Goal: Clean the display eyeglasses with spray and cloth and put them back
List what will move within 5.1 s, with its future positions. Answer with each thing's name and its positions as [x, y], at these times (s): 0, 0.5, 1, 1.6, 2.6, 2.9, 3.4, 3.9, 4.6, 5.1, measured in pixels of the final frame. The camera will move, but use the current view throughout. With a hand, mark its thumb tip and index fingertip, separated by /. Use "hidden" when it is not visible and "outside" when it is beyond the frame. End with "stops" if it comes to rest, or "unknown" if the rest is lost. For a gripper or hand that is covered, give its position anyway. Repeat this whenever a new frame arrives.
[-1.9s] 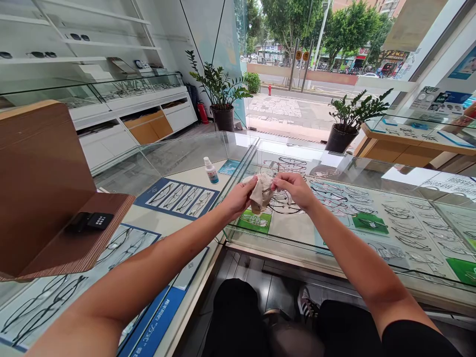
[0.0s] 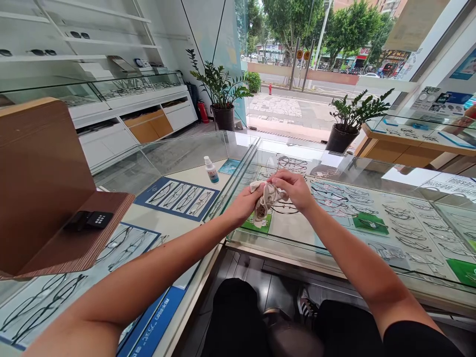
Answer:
beige cleaning cloth: [261, 200] [253, 200] [252, 193] [251, 191] [257, 199] [258, 199] [258, 198] [257, 201] [256, 204] [258, 210]
left hand: [268, 183]/[270, 189] [258, 175]/[263, 192] [260, 185]/[262, 172] [258, 183]/[261, 176] [263, 181]/[266, 184] [263, 182]/[265, 184] [261, 183]/[264, 186] [262, 185]/[264, 189] [263, 186]/[263, 187] [268, 192]/[272, 196]
right hand: [271, 179]/[269, 183] [281, 176]/[278, 183] [273, 186]/[274, 194] [274, 190]/[276, 197] [270, 193]/[275, 202] [270, 192]/[273, 201] [268, 192]/[272, 201] [267, 193]/[272, 202] [267, 188]/[270, 195] [273, 180]/[272, 188]

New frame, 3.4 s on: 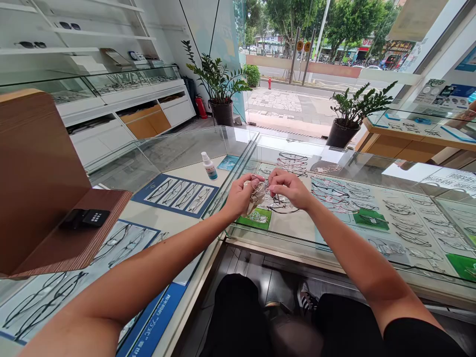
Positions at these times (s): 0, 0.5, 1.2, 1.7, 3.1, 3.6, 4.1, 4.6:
beige cleaning cloth: [257, 195] [256, 198] [256, 201] [257, 207] [255, 207] [255, 209] [254, 208] [257, 204]
left hand: [260, 180]/[263, 183] [261, 182]/[263, 186] [262, 182]/[262, 184] [267, 189]/[271, 193] [268, 189]/[270, 185] [267, 188]/[270, 187] [265, 186]/[269, 176] [266, 184]/[268, 170]
right hand: [268, 188]/[271, 198] [266, 190]/[271, 199] [266, 185]/[269, 192] [273, 176]/[272, 185] [268, 183]/[269, 191] [265, 186]/[268, 195] [268, 183]/[269, 192] [268, 177]/[270, 184]

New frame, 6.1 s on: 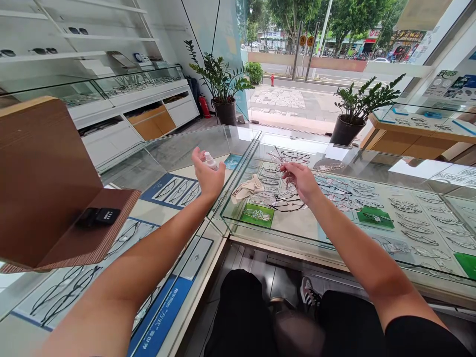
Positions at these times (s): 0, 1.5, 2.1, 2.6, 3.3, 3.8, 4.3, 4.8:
thin metal-framed eyeglasses: [283, 175] [279, 177] [264, 182] [259, 183] [269, 177] stops
small spray bottle: [211, 164] [241, 176] [241, 180] [246, 182] [219, 168] [208, 162] stops
left hand: [222, 164]/[201, 147] [252, 172]/[248, 182] [242, 159]/[250, 181] [250, 167]/[249, 181] unknown
right hand: [283, 165]/[281, 170] [280, 170]/[279, 170] [267, 181]/[268, 184] [261, 188]/[261, 191] [270, 175]/[268, 177] [270, 175]/[267, 177] [270, 180]/[263, 180] [270, 181]/[266, 182]

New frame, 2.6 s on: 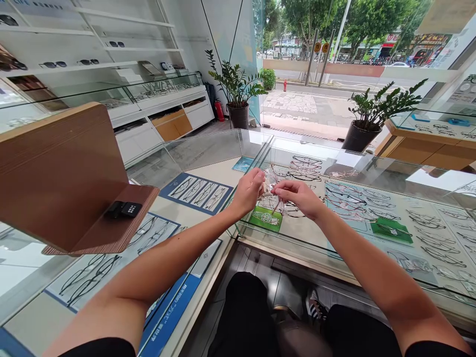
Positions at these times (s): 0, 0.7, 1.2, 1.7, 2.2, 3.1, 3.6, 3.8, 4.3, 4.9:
thin metal-framed eyeglasses: [272, 186] [282, 181] [281, 180] [278, 182] [279, 182] [270, 179] [279, 185] [276, 181] [278, 179] [286, 176]
small spray bottle: [260, 184] [234, 170] [223, 164] stops
right hand: [275, 191]/[274, 195] [283, 179]/[281, 181] [283, 179]/[280, 181] [282, 184]/[275, 183] [282, 184]/[279, 186] [281, 187]/[272, 183] [293, 177]/[291, 163] [273, 192]/[271, 182] [274, 189]/[270, 185] [285, 177]/[279, 175]

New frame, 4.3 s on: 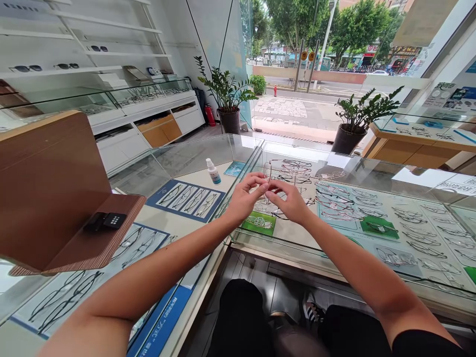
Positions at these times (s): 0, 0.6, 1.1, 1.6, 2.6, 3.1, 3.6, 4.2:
thin metal-framed eyeglasses: [268, 183] [276, 180] [272, 181] [267, 187] [266, 195] [265, 196] [280, 181] [274, 184]
beige cleaning cloth: [253, 193] [255, 193] [253, 191] [255, 191] [264, 193] [264, 191] [268, 193] [270, 201]
left hand: [269, 185]/[267, 188] [258, 196]/[257, 193] [250, 173]/[248, 183] unknown
right hand: [265, 193]/[261, 190] [275, 181]/[269, 179] [273, 184]/[267, 185] [268, 188]/[265, 197] [266, 197]/[264, 208] [267, 194]/[265, 207] [285, 174]/[275, 180] [277, 180]/[264, 181]

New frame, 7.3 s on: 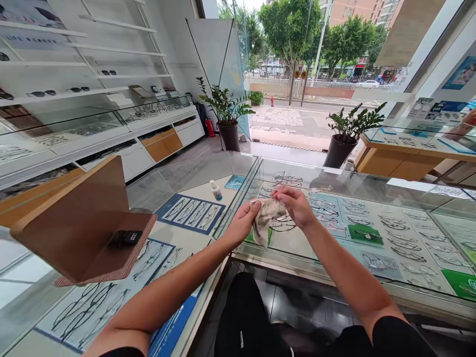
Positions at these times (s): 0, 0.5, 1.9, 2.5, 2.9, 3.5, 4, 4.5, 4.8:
thin metal-framed eyeglasses: [272, 199] [297, 236] [303, 293] [417, 282] hidden hidden hidden hidden [445, 201]
beige cleaning cloth: [266, 217] [242, 224] [240, 236] stops
left hand: [260, 202]/[268, 207] [245, 205]/[236, 196] [300, 271]/[289, 274] [368, 303]/[359, 225] unknown
right hand: [276, 197]/[276, 199] [311, 230]/[310, 234] [343, 300]/[312, 285] [444, 307]/[463, 254] unknown

